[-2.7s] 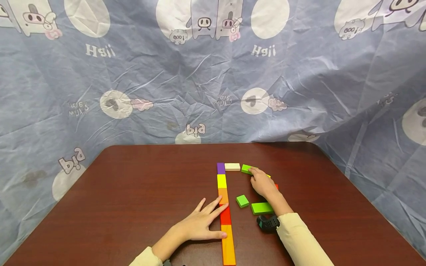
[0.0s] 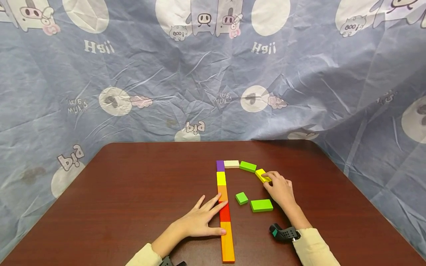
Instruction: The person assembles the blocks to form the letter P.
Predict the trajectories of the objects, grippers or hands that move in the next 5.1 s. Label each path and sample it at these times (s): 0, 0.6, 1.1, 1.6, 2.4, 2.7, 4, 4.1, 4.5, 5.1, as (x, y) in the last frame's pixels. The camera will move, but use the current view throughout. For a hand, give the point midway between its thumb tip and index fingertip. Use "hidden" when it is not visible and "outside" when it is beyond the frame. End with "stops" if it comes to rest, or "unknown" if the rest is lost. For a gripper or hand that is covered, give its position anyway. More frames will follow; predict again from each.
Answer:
red rectangular block: hidden hidden (278, 192) (270, 195) (266, 192) (266, 192) (269, 188) stops
small green square block: (242, 198) (242, 198) (242, 198) (242, 198) (242, 198) (242, 198) (234, 201) stops
green rectangular block: (262, 205) (262, 205) (262, 205) (262, 205) (262, 205) (262, 205) (262, 205) (262, 205) (262, 205) (251, 201)
right hand: (269, 179) (268, 179) (279, 184) (276, 189) (273, 185) (273, 185) (235, 202) (234, 202) (248, 201) (251, 206)

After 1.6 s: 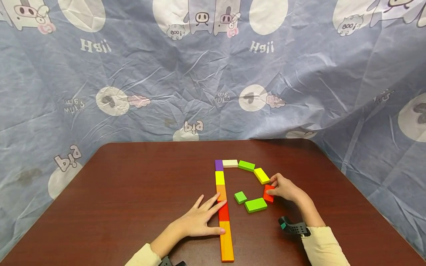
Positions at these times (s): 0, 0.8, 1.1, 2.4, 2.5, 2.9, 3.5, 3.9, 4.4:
small green square block: (240, 197) (240, 197) (240, 197) (233, 201) stops
green rectangular block: (256, 205) (256, 205) (256, 205) (256, 205) (256, 205) (256, 205) (250, 201) (247, 199) (246, 197)
right hand: (275, 188) (271, 184) (272, 184) (234, 202) (233, 201) (247, 200) (250, 205) (246, 202) (245, 201)

